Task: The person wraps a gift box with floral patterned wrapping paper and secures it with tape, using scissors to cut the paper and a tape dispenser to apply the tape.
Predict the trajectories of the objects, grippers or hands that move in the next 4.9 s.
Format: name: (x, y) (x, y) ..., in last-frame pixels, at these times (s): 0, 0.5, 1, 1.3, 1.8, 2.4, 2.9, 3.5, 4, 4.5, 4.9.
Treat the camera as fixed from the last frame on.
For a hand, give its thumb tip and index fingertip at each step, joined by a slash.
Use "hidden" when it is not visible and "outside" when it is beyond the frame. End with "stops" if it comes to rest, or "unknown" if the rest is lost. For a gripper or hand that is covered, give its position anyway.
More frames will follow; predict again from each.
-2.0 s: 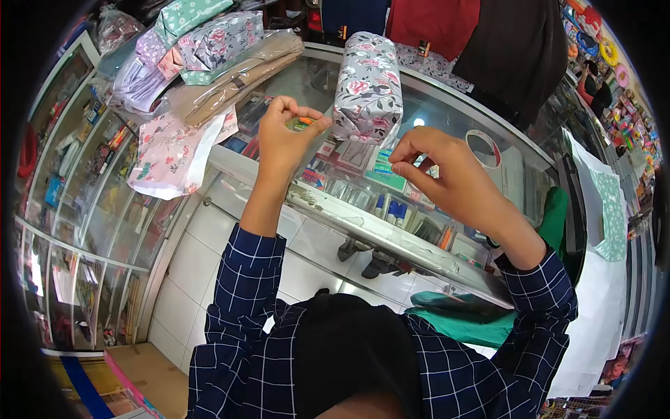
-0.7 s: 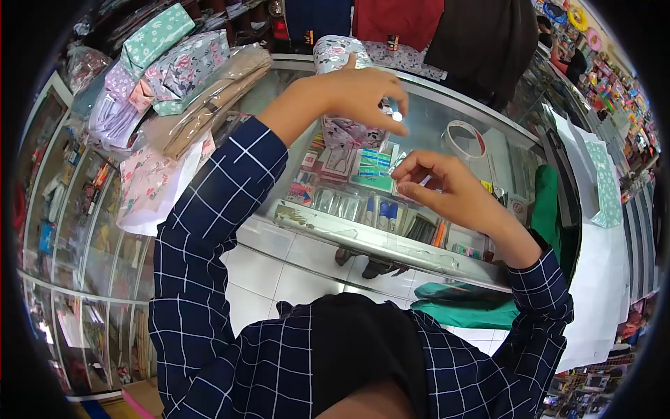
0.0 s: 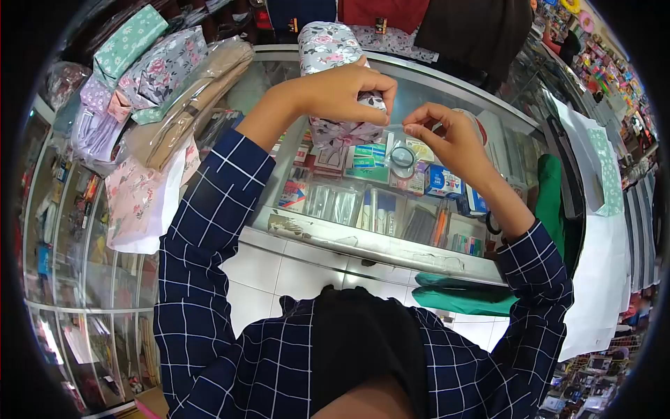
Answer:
gift box in grey floral wrapping paper: (337, 78) (335, 77) (332, 75) (334, 76) (328, 68) (327, 69) (331, 75) (348, 52) (342, 111) (340, 103) (335, 99)
left hand: (382, 124)/(378, 114) (387, 114)/(378, 106) (376, 108)/(368, 103) (333, 96)/(350, 55) (320, 127)/(335, 91) (324, 126)/(335, 92) (305, 61)/(302, 63) (328, 90)/(313, 28) (320, 129)/(331, 92) (336, 161)/(342, 107) (337, 158)/(346, 112)
right hand: (408, 130)/(406, 126) (387, 111)/(385, 104) (381, 92)/(389, 45) (389, 86)/(362, 59) (343, 123)/(343, 94) (346, 122)/(344, 94) (354, 54)/(340, 66) (364, 86)/(355, 22) (387, 123)/(362, 74) (382, 139)/(359, 100) (376, 142)/(362, 109)

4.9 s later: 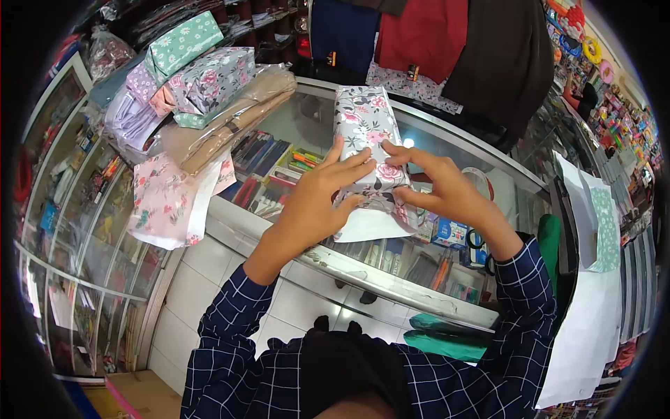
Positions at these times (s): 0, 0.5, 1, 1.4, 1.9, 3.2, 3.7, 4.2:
gift box in grey floral wrapping paper: (370, 152) (362, 147) (361, 142) (364, 148) (363, 149) (359, 144) (354, 143) (349, 141)
left hand: (361, 202)/(376, 164) (351, 188)/(333, 164) (349, 186)/(335, 184) (382, 166)/(373, 129) (378, 183)/(393, 163) (376, 184)/(388, 164) (380, 173)/(388, 158) (386, 167)/(390, 164)
right hand: (397, 194)/(390, 163) (393, 185)/(403, 156) (390, 184)/(408, 172) (387, 183)/(406, 171) (394, 183)/(403, 177) (385, 190)/(397, 177) (390, 188)/(402, 175) (394, 192)/(402, 178)

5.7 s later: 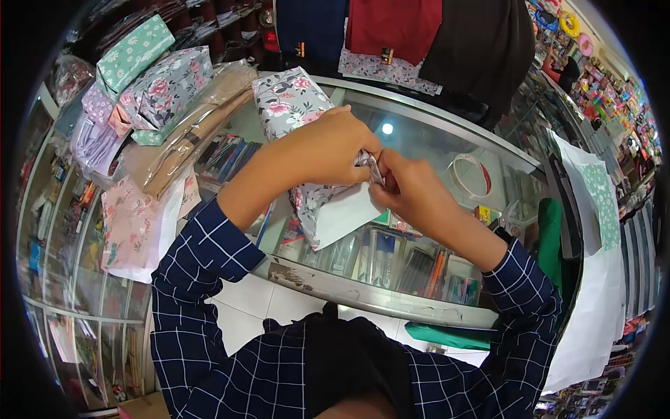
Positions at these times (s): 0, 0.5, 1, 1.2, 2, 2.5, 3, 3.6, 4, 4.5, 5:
gift box in grey floral wrapping paper: (313, 142) (306, 141) (307, 140) (307, 141) (297, 138) (302, 135) (301, 138) (300, 137) (301, 138) (289, 141) (299, 142)
left hand: (363, 176)/(365, 165) (361, 172)/(365, 167) (363, 170)/(364, 167) (361, 170)/(362, 169) (276, 195)/(257, 153) (270, 181)/(258, 163) (273, 189)/(264, 168) (273, 198)/(263, 183) (264, 212)/(257, 189) (248, 243)/(263, 226) (256, 229)/(255, 220)
right hand: (377, 189)/(384, 175) (377, 201)/(382, 183) (384, 198)/(392, 197) (382, 207)/(394, 204) (322, 180)/(278, 155) (301, 178)/(268, 152) (289, 181)/(263, 147) (268, 175)/(265, 174) (266, 175)/(263, 172) (297, 200)/(277, 183) (364, 219)/(349, 210)

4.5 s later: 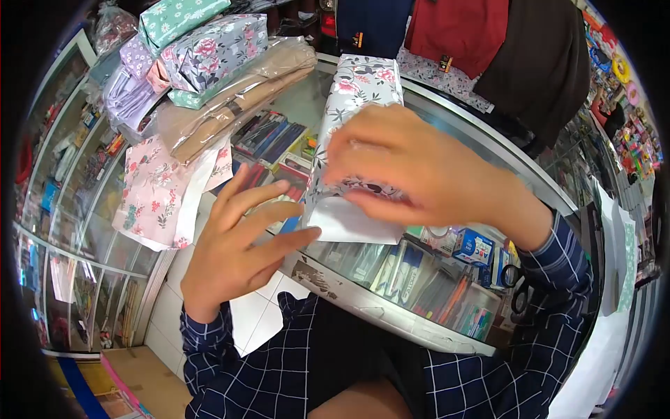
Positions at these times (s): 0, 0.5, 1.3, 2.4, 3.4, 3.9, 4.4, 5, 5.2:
gift box in grey floral wrapping paper: (360, 138) (364, 139) (366, 129) (367, 120) (366, 122) (368, 117) (368, 116) (366, 118) (374, 119)
left hand: (285, 240)/(307, 227) (296, 226)/(298, 217) (297, 221)/(311, 205) (317, 169)/(332, 139) (313, 211)/(325, 197) (323, 193)/(340, 181) (331, 198)/(345, 184) (312, 184)/(347, 132) (331, 176)/(379, 123)
right hand: (356, 208)/(337, 184) (416, 238)/(403, 226) (416, 231)/(406, 210) (397, 178)/(408, 165) (415, 213)/(403, 197) (405, 206)/(393, 193) (402, 209)/(396, 193) (402, 180)/(391, 139) (404, 176)/(384, 132)

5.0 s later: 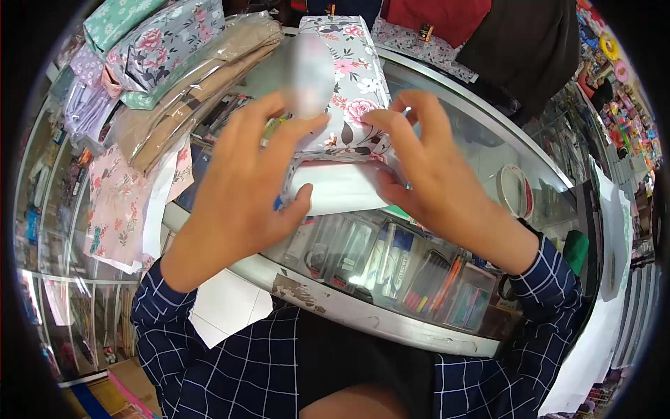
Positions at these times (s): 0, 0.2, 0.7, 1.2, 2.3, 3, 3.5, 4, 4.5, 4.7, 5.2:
gift box in grey floral wrapping paper: (340, 98) (350, 98) (334, 105) (323, 113) (340, 82) (323, 114) (328, 102) (327, 103) (321, 100) stops
left hand: (281, 183)/(316, 118) (302, 173)/(357, 105) (270, 175)/(313, 111) (244, 194)/(263, 170) (266, 43)/(292, 51) (311, 157)/(308, 103) (316, 174)/(325, 113) (325, 171)/(318, 104) (368, 144)/(378, 127) (372, 140)/(379, 133) (378, 145)/(377, 136)
right hand: (388, 168)/(372, 123) (390, 163)/(363, 114) (368, 183)/(356, 138) (354, 174)/(330, 135) (365, 158)/(327, 142) (368, 159)/(343, 127) (368, 158)/(345, 118) (379, 148)/(381, 92) (384, 159)/(398, 157) (386, 156)/(398, 158) (387, 171)/(402, 168)

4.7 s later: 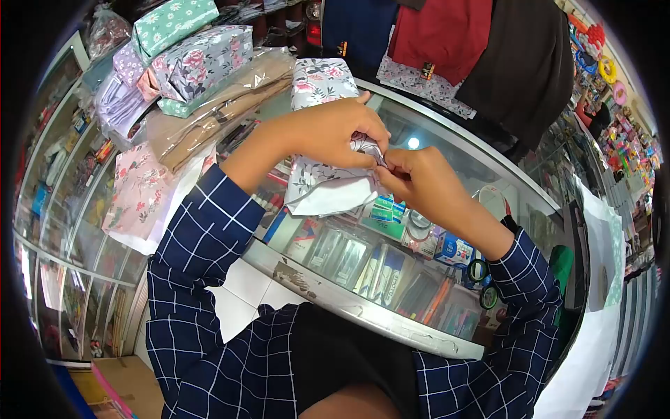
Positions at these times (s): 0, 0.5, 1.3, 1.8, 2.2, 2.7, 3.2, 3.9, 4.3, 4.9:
left hand: (367, 162)/(373, 157) (371, 165)/(371, 159) (371, 168)/(372, 159) (372, 170)/(377, 160) (372, 173)/(379, 161) (379, 163)/(383, 151) (379, 159)/(380, 148) (380, 158)/(382, 148) (381, 155)/(384, 146) (383, 156)/(388, 146)
right hand: (378, 175)/(388, 178) (378, 187)/(391, 186) (400, 202)/(379, 194) (398, 191)/(384, 182) (396, 188)/(395, 179) (386, 171)/(397, 165) (391, 186)/(402, 177) (397, 193)/(409, 198) (402, 189)/(415, 174) (390, 177)/(399, 165)

